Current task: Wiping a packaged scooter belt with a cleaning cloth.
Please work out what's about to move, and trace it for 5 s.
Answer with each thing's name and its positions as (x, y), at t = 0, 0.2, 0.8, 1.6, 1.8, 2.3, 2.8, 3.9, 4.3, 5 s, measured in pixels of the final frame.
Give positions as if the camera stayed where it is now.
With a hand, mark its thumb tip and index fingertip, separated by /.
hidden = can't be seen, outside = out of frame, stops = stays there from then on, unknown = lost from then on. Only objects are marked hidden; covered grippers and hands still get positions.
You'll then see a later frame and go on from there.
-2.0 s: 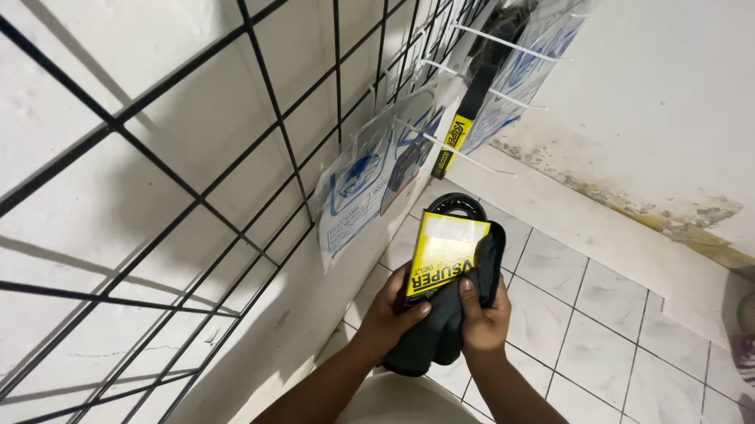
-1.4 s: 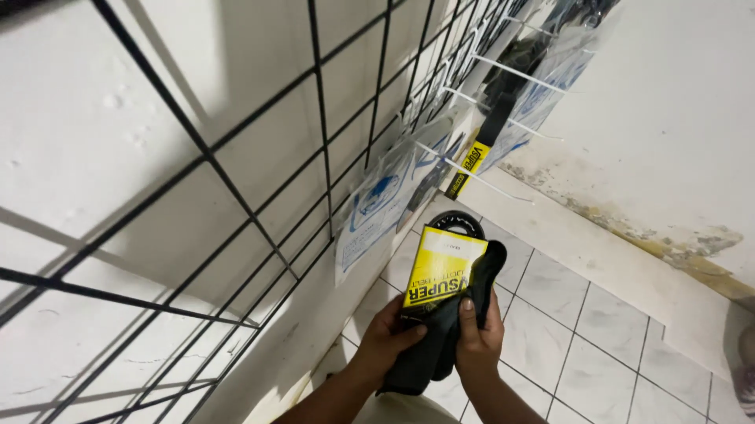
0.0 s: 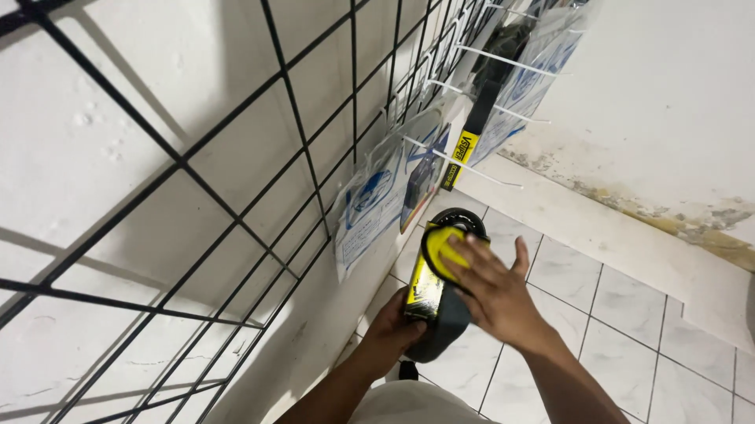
scooter belt in yellow sleeve: (427, 285) (440, 257) (446, 238) (444, 250) (420, 275) (441, 249) (443, 247) (437, 245) (437, 245) (439, 263)
dark grey and yellow cleaning cloth: (448, 289) (421, 305) (431, 286) (416, 297) (441, 285) (415, 298) (427, 293) (437, 292) (434, 304) (422, 312)
left hand: (422, 331)/(425, 287) (417, 319)/(418, 284) (424, 320)/(427, 278) (414, 323)/(422, 275) (419, 325)/(430, 282) (406, 318)/(417, 286) (416, 316)/(422, 277) (418, 308)/(418, 262) (418, 313)/(418, 259) (409, 332)/(414, 280)
right hand: (456, 293)/(443, 258) (427, 322)/(411, 291) (422, 301)/(406, 269) (433, 306)/(411, 285) (446, 266)/(435, 228) (427, 309)/(410, 284) (440, 307)/(425, 281) (447, 310)/(435, 288) (439, 326)/(429, 294) (426, 340)/(411, 306)

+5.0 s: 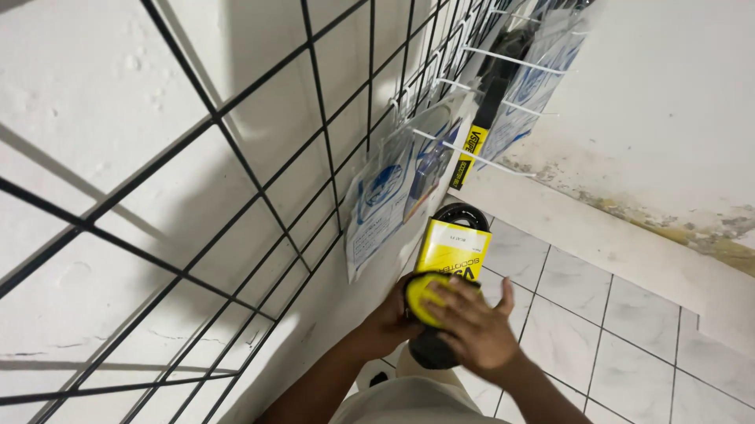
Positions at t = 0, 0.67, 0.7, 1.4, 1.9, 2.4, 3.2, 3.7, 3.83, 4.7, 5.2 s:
scooter belt in yellow sleeve: (451, 261) (445, 259) (446, 262) (444, 252) (428, 246) (432, 245) (424, 253) (445, 263) (448, 263) (432, 273) (431, 266)
dark grey and yellow cleaning cloth: (434, 310) (430, 312) (428, 317) (419, 307) (417, 309) (435, 299) (437, 311) (466, 297) (466, 302) (444, 318) (443, 319)
left hand: (421, 330)/(426, 278) (418, 325)/(423, 276) (418, 325)/(423, 277) (418, 318)/(426, 266) (407, 311)/(406, 256) (417, 316)/(418, 266) (424, 310)/(401, 256) (436, 321)/(431, 268) (434, 321)/(429, 267) (417, 279)/(444, 272) (411, 275)/(438, 270)
right hand: (438, 339)/(423, 303) (428, 336)/(418, 304) (424, 343)/(413, 313) (423, 330)/(412, 297) (423, 341)/(411, 305) (435, 318)/(442, 278) (445, 324)/(456, 285) (482, 279)/(481, 252) (483, 286)/(478, 271) (441, 334)/(439, 292) (438, 343)/(444, 298)

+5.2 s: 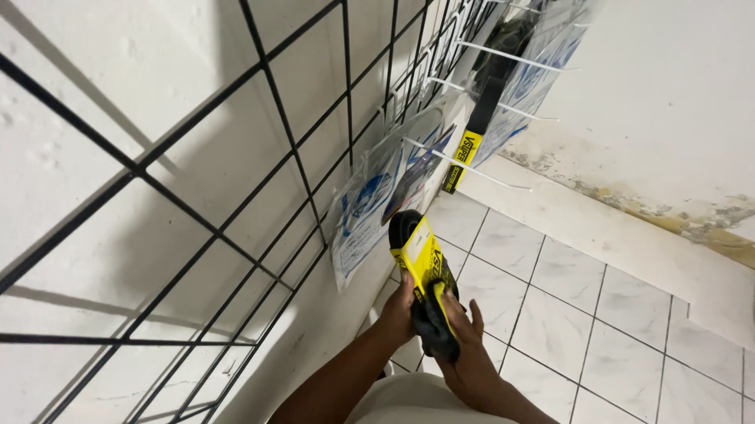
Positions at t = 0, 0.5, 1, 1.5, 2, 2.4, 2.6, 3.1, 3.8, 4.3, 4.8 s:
scooter belt in yellow sleeve: (425, 265) (428, 262) (433, 268) (432, 273) (434, 270) (435, 275) (436, 255) (422, 261) (446, 275) (453, 293) (450, 307)
dark grey and yellow cleaning cloth: (436, 323) (446, 324) (453, 324) (451, 325) (450, 319) (445, 300) (438, 296) (439, 302) (461, 320) (478, 308) (479, 317)
left hand: (404, 275)/(432, 269) (415, 275)/(436, 265) (411, 271)/(446, 261) (410, 270)/(448, 272) (409, 264)/(447, 271) (412, 268)/(449, 271) (412, 269)/(448, 268) (398, 272)/(436, 262) (444, 289)/(424, 252) (457, 309)/(438, 261) (451, 325)/(449, 277)
right hand: (431, 346)/(437, 301) (441, 354)/(442, 309) (454, 336)/(461, 295) (457, 329)/(452, 285) (467, 321)/(452, 277) (430, 299)/(437, 255) (417, 333)/(421, 293) (432, 307)/(447, 263) (471, 305)/(466, 307) (489, 286)/(477, 271) (484, 287)/(462, 274)

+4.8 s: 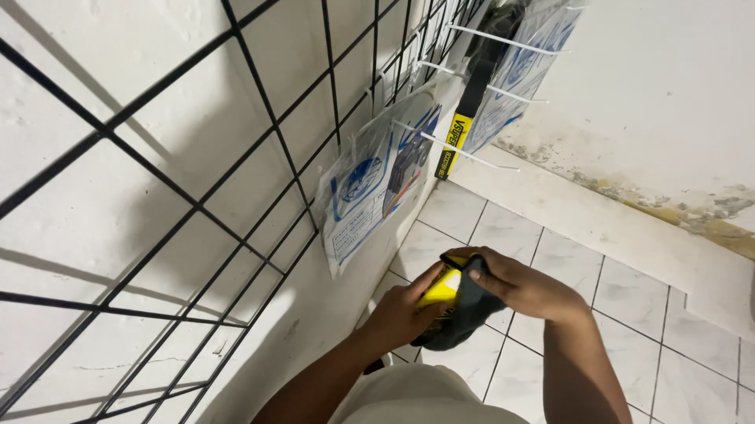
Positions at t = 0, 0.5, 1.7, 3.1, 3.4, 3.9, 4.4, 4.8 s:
scooter belt in yellow sleeve: (441, 291) (434, 287) (432, 301) (413, 279) (417, 275) (425, 305) (418, 292) (422, 294)
dark grey and yellow cleaning cloth: (470, 300) (467, 292) (468, 304) (444, 291) (447, 295) (459, 305) (449, 295) (453, 303)
left hand: (442, 308)/(441, 262) (437, 303)/(431, 264) (435, 318)/(438, 283) (409, 301)/(400, 251) (414, 298)/(402, 249) (430, 323)/(432, 282) (424, 313)/(423, 270) (423, 315)/(420, 269)
right hand: (474, 270)/(454, 259) (474, 275)/(459, 255) (473, 306)/(472, 276) (465, 272)/(453, 280) (470, 285)/(460, 280) (464, 300)/(439, 267) (447, 279)/(449, 257) (476, 274)/(471, 262)

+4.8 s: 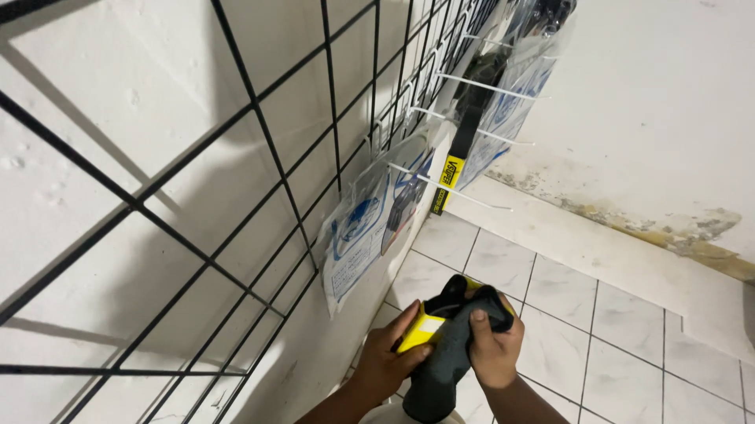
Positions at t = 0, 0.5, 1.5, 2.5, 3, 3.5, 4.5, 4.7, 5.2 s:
scooter belt in yellow sleeve: (421, 332) (426, 322) (419, 311) (423, 316) (429, 333) (435, 322) (451, 324) (445, 314) (430, 303)
dark grey and yellow cleaning cloth: (453, 342) (453, 342) (451, 309) (455, 320) (460, 337) (466, 329) (487, 333) (479, 325) (462, 323)
left hand: (423, 354)/(418, 306) (425, 339)/(407, 289) (428, 326)/(422, 287) (431, 333)/(414, 286) (441, 350)/(431, 305) (442, 338)/(423, 293) (461, 343)/(450, 297) (457, 333)/(440, 288) (432, 318)/(406, 279)
right hand: (475, 311)/(469, 297) (473, 320)/(468, 320) (445, 288)/(439, 271) (465, 282)/(459, 275) (459, 311)/(456, 300) (481, 290)/(473, 279) (468, 305)/(473, 285) (476, 288)/(471, 276) (472, 291)/(466, 265)

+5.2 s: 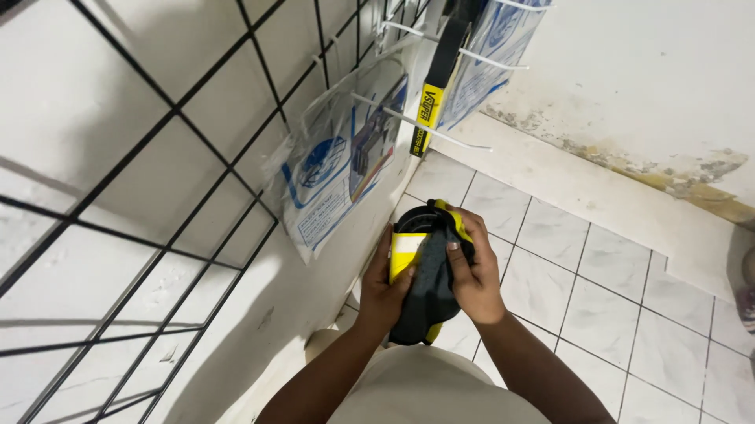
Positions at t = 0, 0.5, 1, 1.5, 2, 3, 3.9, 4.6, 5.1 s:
scooter belt in yellow sleeve: (408, 252) (405, 270) (416, 264) (420, 264) (416, 278) (425, 269) (427, 255) (419, 249) (437, 303)
dark grey and yellow cleaning cloth: (436, 273) (430, 288) (445, 278) (452, 271) (449, 275) (463, 268) (460, 269) (458, 280) (469, 292)
left hand: (409, 267)/(384, 227) (414, 287)/(386, 241) (425, 285)/(399, 241) (431, 286)/(405, 239) (426, 296)/(405, 252) (432, 288)/(409, 245) (425, 265)/(399, 226) (414, 267)/(381, 235) (435, 304)/(436, 277)
right hand: (450, 241)/(445, 214) (443, 258)/(445, 233) (461, 254)/(449, 259) (465, 241)/(460, 244) (439, 255)/(456, 256) (455, 249)/(466, 253) (477, 240)/(467, 257) (462, 268)/(465, 281) (466, 291)/(458, 277)

